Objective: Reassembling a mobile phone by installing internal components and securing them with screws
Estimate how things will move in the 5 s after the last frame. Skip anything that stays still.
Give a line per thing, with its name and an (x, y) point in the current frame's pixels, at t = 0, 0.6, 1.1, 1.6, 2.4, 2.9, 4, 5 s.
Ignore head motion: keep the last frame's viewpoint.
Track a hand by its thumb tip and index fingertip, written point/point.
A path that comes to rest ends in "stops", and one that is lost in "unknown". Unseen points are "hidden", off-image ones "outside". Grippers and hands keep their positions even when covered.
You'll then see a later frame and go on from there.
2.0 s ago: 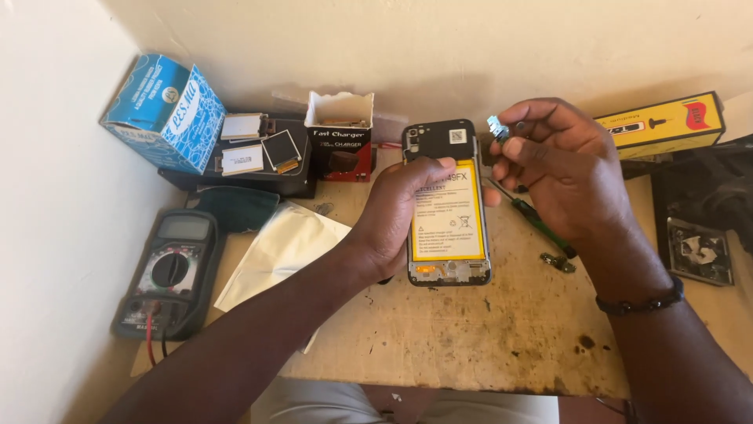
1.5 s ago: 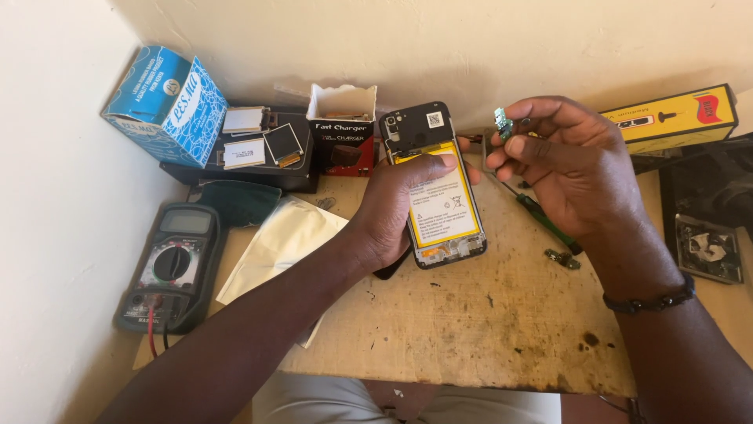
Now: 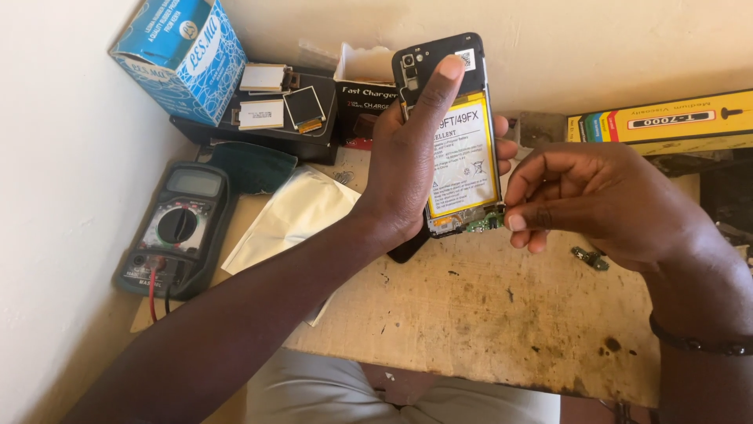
opened smartphone with yellow-edged battery: (449, 135) (443, 125) (449, 126) (448, 128) (438, 121) (442, 124) (456, 133) (439, 122)
small green circuit board: (487, 220) (469, 215) (465, 220) (465, 232) (490, 203) (499, 186) (505, 182) (475, 207)
left hand: (453, 65)/(491, 117) (450, 60)/(483, 106) (458, 56)/(494, 114) (461, 57)/(494, 116) (445, 54)/(471, 92) (446, 57)/(482, 104) (467, 66)/(506, 128) (439, 51)/(476, 97)
right hand: (513, 222)/(510, 213) (489, 211)/(505, 209) (488, 218)/(502, 214) (484, 230)/(502, 208) (509, 210)/(502, 170) (518, 193)/(528, 173) (519, 191)/(537, 171) (492, 207)/(500, 193)

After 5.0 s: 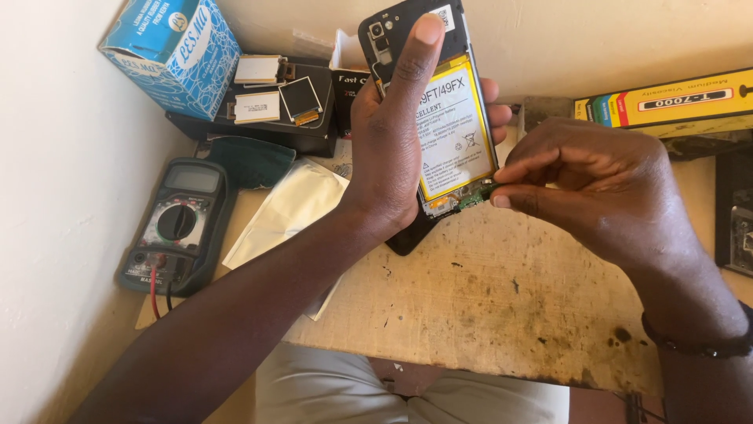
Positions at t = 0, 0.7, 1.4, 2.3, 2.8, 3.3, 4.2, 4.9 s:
opened smartphone with yellow-edged battery: (434, 108) (438, 108) (449, 109) (511, 55) (514, 52) (513, 51) (523, 52) (539, 57)
small green circuit board: (475, 197) (468, 200) (471, 205) (509, 156) (504, 160) (508, 158) (500, 165) (503, 168)
left hand: (430, 31)/(474, 81) (436, 38)/(473, 83) (462, 50)/(491, 84) (491, 173)/(526, 70) (483, 181)/(526, 63) (518, 170)/(541, 67) (479, 174)/(529, 63) (488, 191)/(551, 72)
right hand: (493, 197)/(501, 182) (487, 202)/(500, 180) (491, 202)/(483, 183) (522, 168)/(536, 146) (520, 166)/(537, 141) (521, 164)/(536, 147) (513, 169)/(533, 135) (517, 170)/(539, 144)

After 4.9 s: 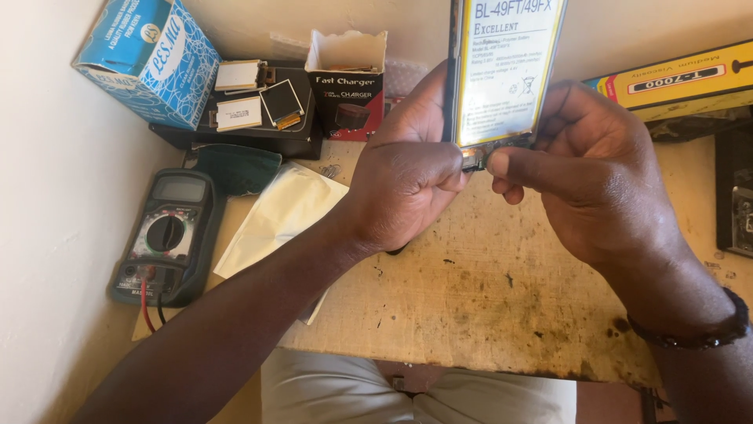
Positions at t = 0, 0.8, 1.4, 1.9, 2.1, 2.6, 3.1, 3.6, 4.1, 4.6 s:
opened smartphone with yellow-edged battery: (506, 42) (504, 39) (488, 30) (486, 32) (483, 36) (487, 41) (488, 39) (487, 41) (484, 53) (474, 68)
small green circuit board: (480, 159) (489, 150) (510, 143) (504, 147) (501, 148) (498, 148) (498, 151) (496, 149) (494, 152) (484, 157)
left hand: (464, 184)/(522, 57) (482, 173)/(513, 53) (496, 150)/(509, 54) (499, 162)/(516, 43) (502, 165)/(518, 59) (505, 166)/(519, 60) (506, 163)/(506, 44) (503, 163)/(495, 43) (497, 168)/(494, 55) (484, 174)/(474, 85)
right hand: (495, 161)/(516, 132) (494, 162)/(515, 130) (528, 166)/(513, 125) (522, 149)/(507, 131) (514, 156)/(503, 139) (501, 141)/(532, 127) (510, 129)/(513, 123) (510, 136)/(519, 129) (506, 132)/(494, 127) (488, 140)/(480, 137)

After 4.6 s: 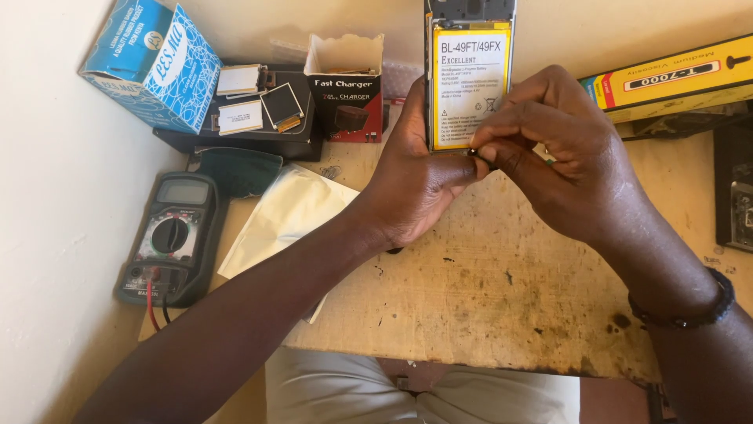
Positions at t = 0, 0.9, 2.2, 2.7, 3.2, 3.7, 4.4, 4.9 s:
opened smartphone with yellow-edged battery: (469, 68) (480, 79) (465, 75) (465, 81) (468, 102) (476, 112) (508, 129) (502, 130)
small green circuit board: (480, 155) (490, 167) (487, 159) (493, 167) (497, 179) (505, 183) (450, 161) (451, 144)
left hand: (481, 173)/(469, 86) (490, 179)/(478, 92) (480, 175)/(465, 83) (482, 177)/(472, 93) (483, 180)/(484, 116) (491, 182)/(495, 134) (447, 143)/(463, 91) (453, 108)/(475, 100)
right hand: (484, 139)/(476, 136) (488, 154)/(517, 112) (493, 173)/(497, 127) (500, 175)/(494, 141) (508, 193)/(500, 156) (519, 198)/(509, 158) (484, 185)/(476, 126) (486, 168)/(469, 137)

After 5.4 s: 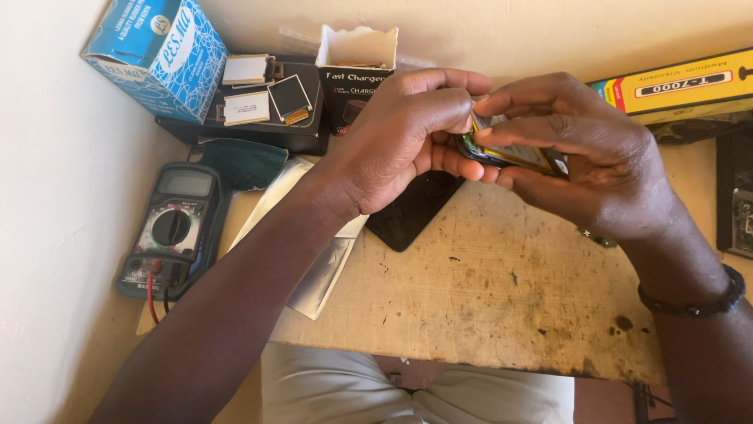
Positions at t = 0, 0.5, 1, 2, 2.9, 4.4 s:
left hand: (471, 107)/(497, 94) (467, 107)/(496, 80) (469, 113)/(475, 123) (471, 109)/(494, 109) (477, 93)/(507, 66) (486, 113)/(486, 106)
right hand: (496, 176)/(488, 134) (485, 176)/(482, 136) (482, 182)/(482, 139) (493, 175)/(481, 131) (508, 172)/(497, 120) (507, 170)/(500, 119)

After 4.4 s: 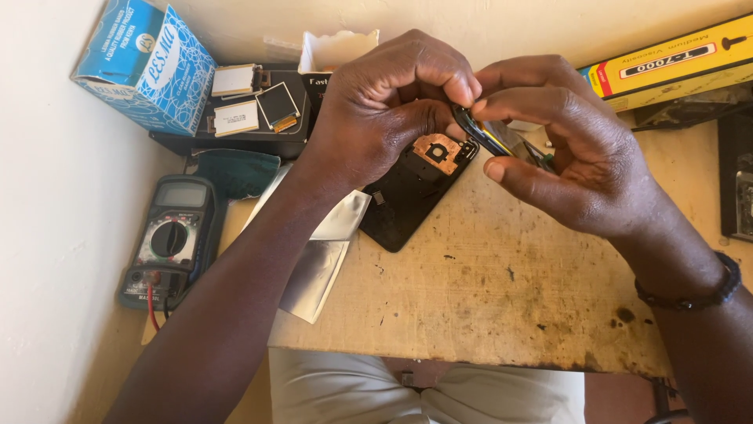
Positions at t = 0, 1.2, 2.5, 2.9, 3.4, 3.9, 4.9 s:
opened smartphone with yellow-edged battery: (504, 134) (510, 137) (508, 132) (512, 137) (505, 117) (495, 138) (474, 82)
small green circuit board: hidden hidden (467, 118) (468, 134) (457, 107) (436, 178) (434, 179)
left hand: (467, 109)/(464, 102) (464, 111)/(460, 97) (463, 107)/(459, 98) (469, 113)/(467, 119) (458, 103)/(460, 81) (455, 71)/(505, 106) (456, 61)/(492, 40)
right hand: (491, 165)/(481, 114) (490, 165)/(477, 114) (489, 161)/(477, 114) (490, 166)/(478, 128) (495, 176)/(489, 72) (509, 146)/(469, 93) (585, 66)/(574, 48)

